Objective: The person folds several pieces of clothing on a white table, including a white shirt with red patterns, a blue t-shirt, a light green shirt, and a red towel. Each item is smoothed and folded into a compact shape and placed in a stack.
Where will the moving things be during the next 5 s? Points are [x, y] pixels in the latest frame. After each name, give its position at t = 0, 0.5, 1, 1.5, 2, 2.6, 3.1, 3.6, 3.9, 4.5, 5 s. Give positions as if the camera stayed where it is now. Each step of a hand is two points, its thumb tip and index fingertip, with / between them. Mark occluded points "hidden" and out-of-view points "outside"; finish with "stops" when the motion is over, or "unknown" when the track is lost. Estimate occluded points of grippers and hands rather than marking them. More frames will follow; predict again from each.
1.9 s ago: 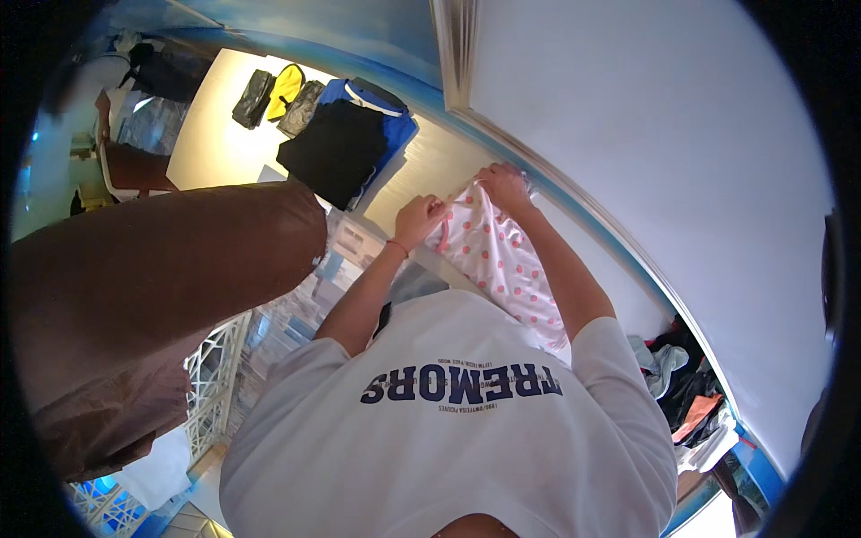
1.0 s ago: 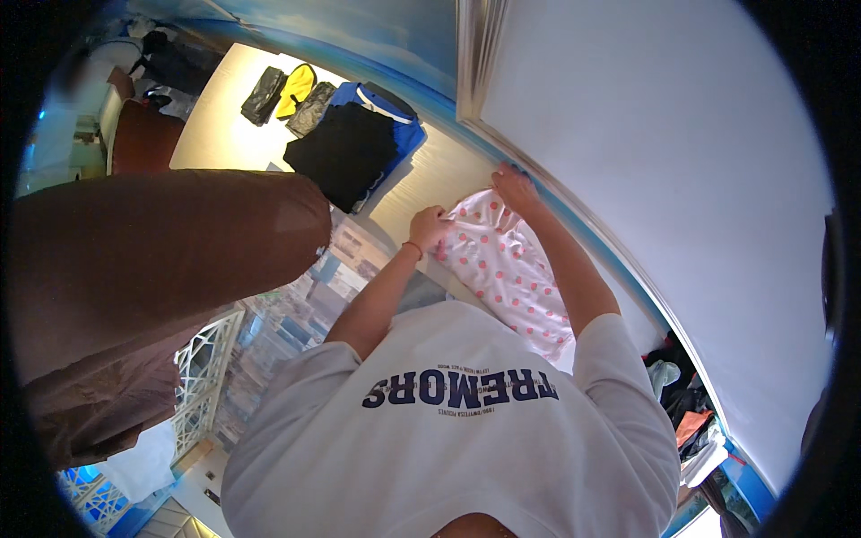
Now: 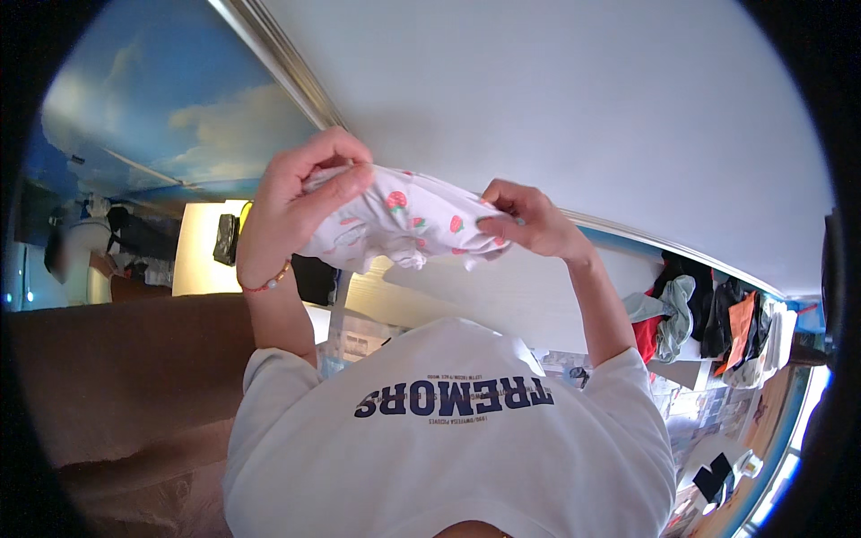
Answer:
white garment with red strawberry print: [401, 219] [387, 209] [386, 191] [382, 240] [380, 233] [348, 228] [346, 257] [352, 244] [381, 219] [610, 215] [579, 267]
left hand: [366, 176]/[364, 173] [360, 118]/[355, 120] [330, 105]/[329, 103] [327, 176]/[321, 158] [278, 164]/[274, 150] [245, 187]/[251, 179] [233, 202]/[245, 194] [227, 191]/[237, 182] [280, 133]/[273, 128] [621, 170]/[616, 157] [526, 251]/[527, 249]
right hand: [482, 229]/[485, 220] [475, 272]/[472, 250] [446, 291]/[449, 281] [453, 284]/[454, 272] [482, 285]/[478, 276] [441, 282]/[443, 271] [437, 290]/[434, 279] [444, 293]/[439, 279] [503, 280]/[498, 270] [688, 375]/[695, 367] [606, 437]/[610, 435]

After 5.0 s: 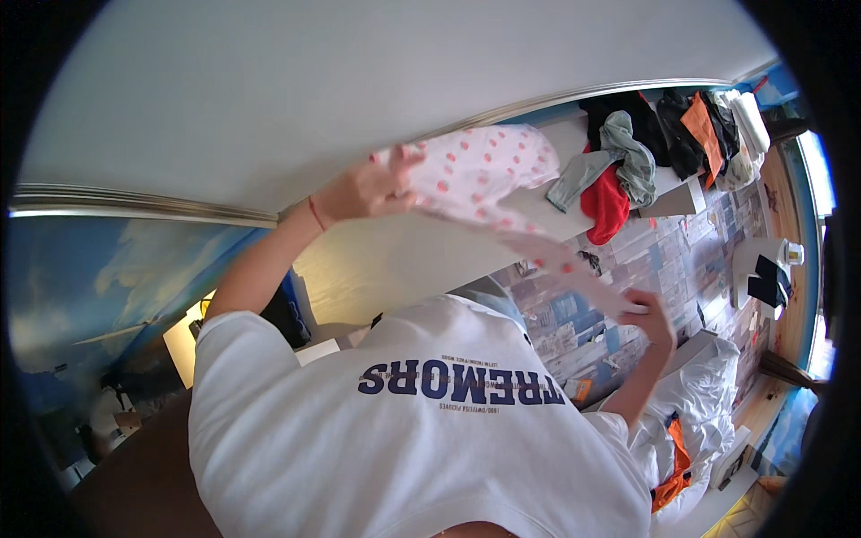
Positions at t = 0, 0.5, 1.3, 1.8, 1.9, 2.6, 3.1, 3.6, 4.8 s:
white garment with red strawberry print: [474, 172] [433, 211] [440, 212] [436, 230] [435, 229] [438, 227] [439, 226] [436, 226] [461, 213]
left hand: [405, 193]/[403, 191] [421, 306]/[428, 268] [404, 263]/[396, 265] [409, 286]/[403, 289] [407, 286]/[401, 287] [386, 276]/[377, 278] [391, 281]/[382, 280] [371, 270]/[359, 277] [410, 220]/[400, 220]
right hand: [619, 316]/[623, 312] [504, 317]/[506, 307] [485, 192]/[494, 187] [482, 177]/[496, 163] [479, 179]/[492, 167] [494, 170]/[506, 161] [500, 168]/[511, 169] [457, 226]/[455, 210] [496, 212]/[505, 222]

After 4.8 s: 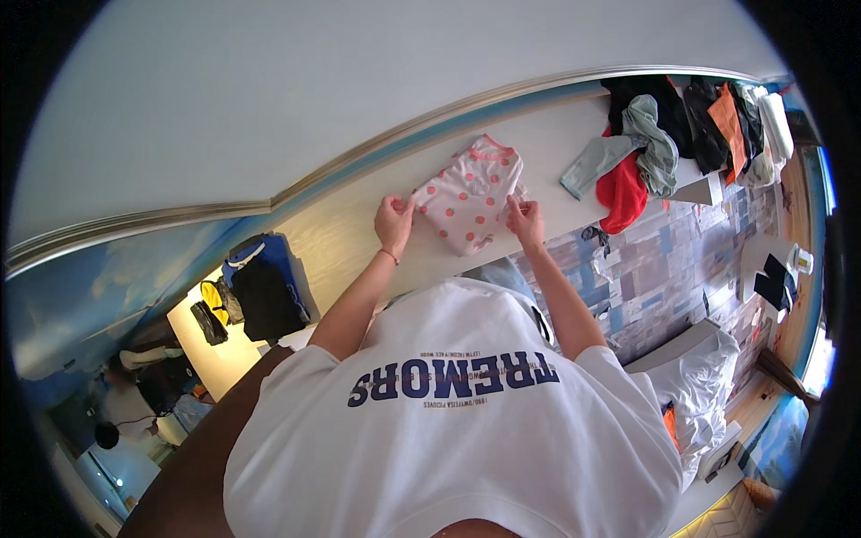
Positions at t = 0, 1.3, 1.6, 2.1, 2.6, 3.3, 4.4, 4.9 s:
white garment with red strawberry print: [470, 195] [370, 252] [295, 298] [244, 312] [255, 305] [281, 256] [296, 264] [296, 264]
folded black garment: [266, 299] [266, 299] [266, 299] [266, 299] [266, 299] [266, 299] [257, 301] [382, 221]
left hand: [415, 200]/[404, 199] [363, 265]/[368, 256] [292, 309]/[294, 293] [279, 324]/[285, 315] [290, 318]/[299, 311] [291, 279]/[295, 280] [248, 311]/[240, 311] [284, 290]/[264, 279]
right hand: [508, 196]/[517, 206] [400, 240]/[406, 242] [324, 264]/[325, 256] [250, 275]/[246, 266] [262, 265]/[258, 255] [334, 249]/[332, 238] [258, 300]/[259, 299] [403, 208]/[400, 197]

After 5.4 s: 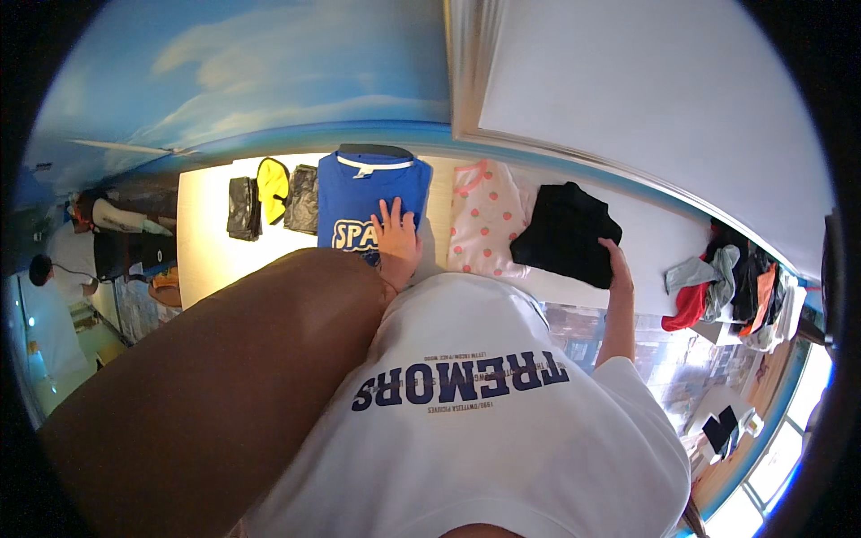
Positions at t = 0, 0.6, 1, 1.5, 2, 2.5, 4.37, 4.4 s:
white garment with red strawberry print: [486, 219] [495, 221] [497, 214] [488, 235] [484, 244] [528, 242] [489, 224] [485, 221]
folded black garment: [568, 235] [616, 247] stops
left hand: [417, 234]/[411, 216] [455, 225]/[446, 222] [493, 230]/[487, 218] [450, 233]/[456, 230] [395, 268]/[395, 251] [436, 236]/[449, 230] [460, 260]/[455, 263] [461, 266]/[456, 270]
right hand: [603, 239]/[595, 238] [574, 239]/[585, 231] [501, 240]/[504, 234] [517, 218]/[536, 217] [544, 211]/[543, 200] [603, 256]/[598, 249] [525, 202]/[523, 185] [519, 194]/[517, 176]

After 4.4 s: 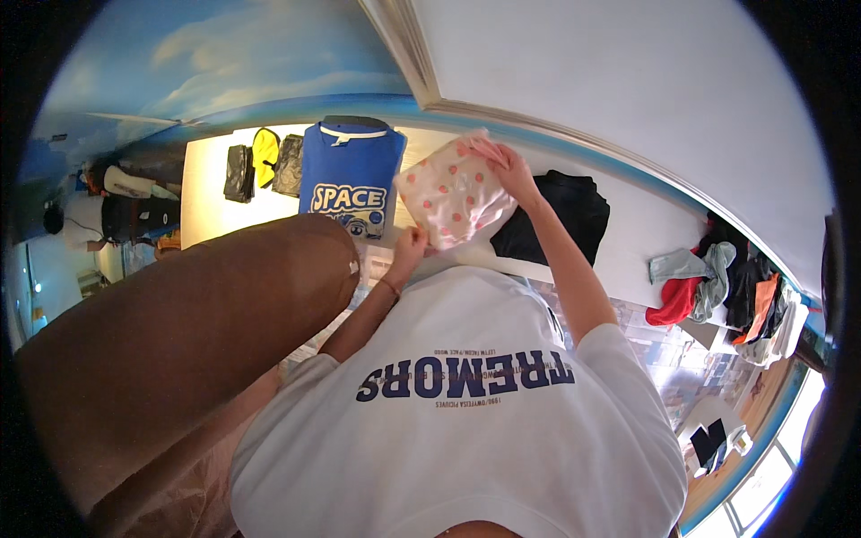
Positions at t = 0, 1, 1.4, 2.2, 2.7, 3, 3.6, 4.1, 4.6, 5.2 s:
blue SPACE t-shirt: [350, 180] [338, 182] [319, 182] hidden [769, 342] [801, 387] [639, 240] [625, 244] [733, 270] [636, 263]
left hand: [429, 232]/[426, 236] [317, 138]/[315, 118] [297, 154]/[294, 144] [342, 71]/[360, 47] [811, 214]/[823, 222] [641, 148]/[666, 164] [508, 250]/[511, 251] [511, 271]/[510, 267] [584, 136]/[605, 130] [503, 277]/[504, 271]
right hand: [486, 163]/[487, 147] [402, 152]/[406, 128] [377, 157]/[379, 152] [657, 303]/[678, 296] [797, 417]/[808, 403] [669, 353]/[674, 340] [595, 262]/[594, 262] [614, 296]/[598, 276] [748, 301]/[746, 289] [679, 334]/[675, 326]

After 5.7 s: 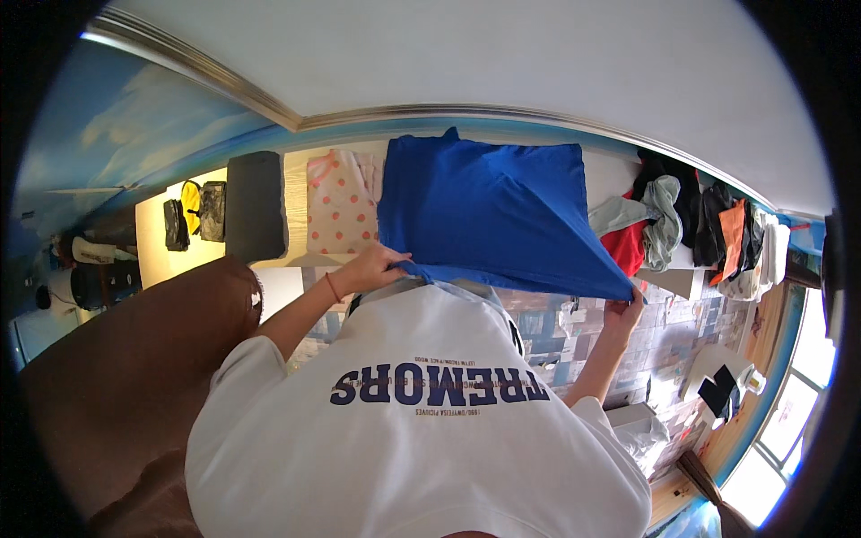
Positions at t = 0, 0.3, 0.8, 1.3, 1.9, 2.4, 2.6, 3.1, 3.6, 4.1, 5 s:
blue SPACE t-shirt: [491, 213] [493, 219] [488, 189] [482, 191] [465, 192] [470, 195] [479, 196] [484, 199] [482, 198] [482, 197] [503, 179]
left hand: [403, 274]/[411, 266] [411, 275]/[407, 275] [393, 170]/[397, 182] [400, 204]/[396, 203] [391, 237]/[402, 222] [382, 234]/[381, 233] [378, 211]/[371, 211] [414, 154]/[407, 153] [411, 156]/[400, 158] [391, 157]/[382, 160] [530, 139]/[526, 150]
right hand: [633, 286]/[630, 285] [624, 292]/[620, 292] [591, 169]/[589, 167] [486, 174]/[491, 183] [510, 173]/[495, 178] [532, 178]/[537, 170] [579, 184]/[584, 181] [581, 148]/[584, 154] [580, 145]/[580, 145] [568, 146]/[578, 141] [566, 164]/[572, 160]

